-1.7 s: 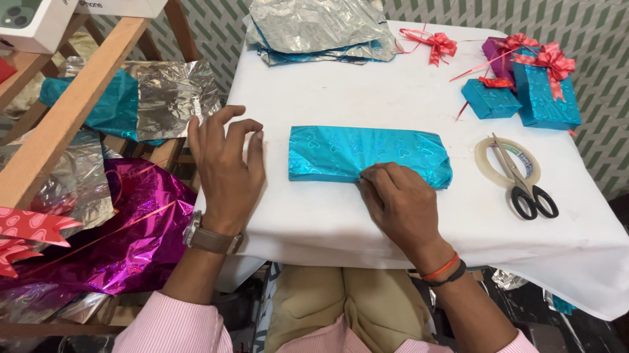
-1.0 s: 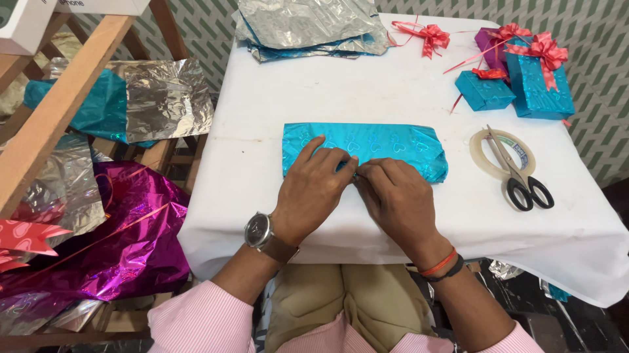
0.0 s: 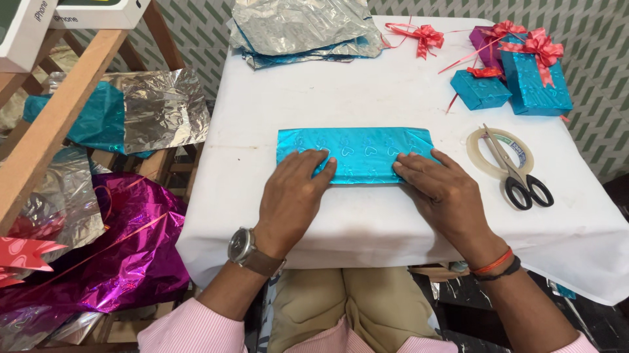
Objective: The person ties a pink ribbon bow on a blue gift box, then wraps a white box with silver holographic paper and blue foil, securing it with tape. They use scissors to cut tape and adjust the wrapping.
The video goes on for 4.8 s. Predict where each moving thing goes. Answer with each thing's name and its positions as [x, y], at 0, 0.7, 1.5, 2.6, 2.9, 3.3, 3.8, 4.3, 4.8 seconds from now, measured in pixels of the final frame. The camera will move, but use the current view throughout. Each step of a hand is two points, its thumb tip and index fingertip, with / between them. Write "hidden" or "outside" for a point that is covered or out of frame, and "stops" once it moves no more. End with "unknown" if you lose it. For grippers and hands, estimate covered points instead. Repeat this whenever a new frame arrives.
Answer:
long box wrapped in blue foil: [356, 155] [359, 157] [380, 152] [371, 154] [373, 153] [374, 154] [363, 131] [367, 128] [369, 126]
left hand: [318, 177]/[332, 161] [319, 173]/[330, 160] [337, 136]/[336, 126] [324, 148]/[336, 133] [360, 159]/[343, 138] [385, 155]/[384, 118] [368, 127]/[369, 99] [373, 127]/[376, 103] [379, 130]/[384, 95]
right hand: [402, 184]/[394, 166] [418, 183]/[402, 164] [431, 136]/[423, 127] [422, 159]/[423, 135] [423, 158]/[424, 136] [427, 158]/[427, 134] [418, 171]/[443, 133] [431, 170]/[441, 149] [503, 168]/[519, 149]

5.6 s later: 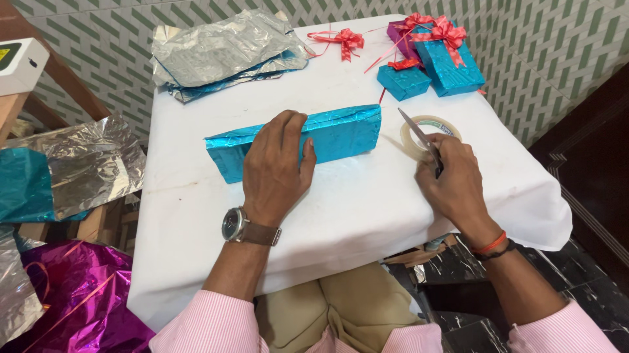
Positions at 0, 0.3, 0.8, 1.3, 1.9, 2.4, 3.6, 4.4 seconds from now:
black-handled scissors: [429, 146] [434, 146] [360, 175] [341, 169] [341, 187] [320, 197] [396, 145] [357, 211]
roll of clear tape: [430, 138] [429, 134] [376, 120] [360, 123] [356, 144] [337, 167] [328, 176] [328, 178]
left hand: [308, 142]/[302, 115] [308, 142]/[302, 119] [311, 149]/[306, 120] [311, 155]/[318, 113] [314, 142]/[308, 134] [316, 141]/[307, 134] [314, 134]/[304, 131] [315, 135]/[305, 132]
right hand: [424, 167]/[430, 152] [426, 163]/[432, 156] [372, 172]/[376, 167] [355, 170]/[356, 165] [352, 188]/[354, 182] [328, 201]/[333, 197] [413, 157]/[403, 133] [424, 219]/[337, 211]

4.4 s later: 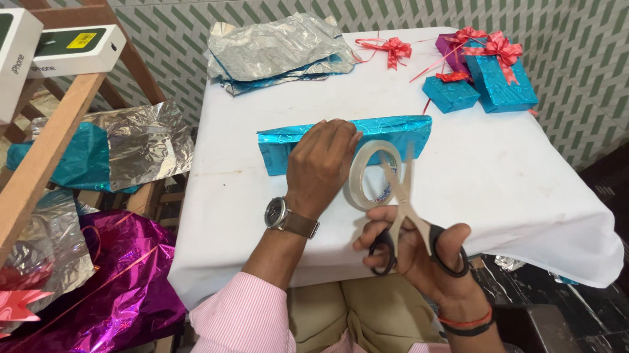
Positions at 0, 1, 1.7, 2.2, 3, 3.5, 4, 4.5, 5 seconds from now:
black-handled scissors: [406, 210] [377, 202] [392, 199] [474, 159] [509, 152] [523, 164] stops
roll of clear tape: [374, 176] [370, 171] [368, 178] [477, 146] [493, 152] [503, 155] stops
left hand: [360, 134]/[352, 130] [357, 134]/[349, 131] [356, 134]/[348, 132] [357, 131]/[349, 132] [369, 139]/[348, 133] [367, 140]/[350, 137] [362, 141]/[348, 134] [364, 143]/[348, 136] [373, 149]/[348, 133]
right hand: [466, 228]/[372, 212] [406, 214]/[349, 205] [357, 213]/[374, 199] [448, 179]/[467, 169] [488, 179]/[504, 142] [449, 165]/[443, 141] [370, 160]/[371, 139] [371, 158]/[372, 147] [385, 154]/[387, 151]

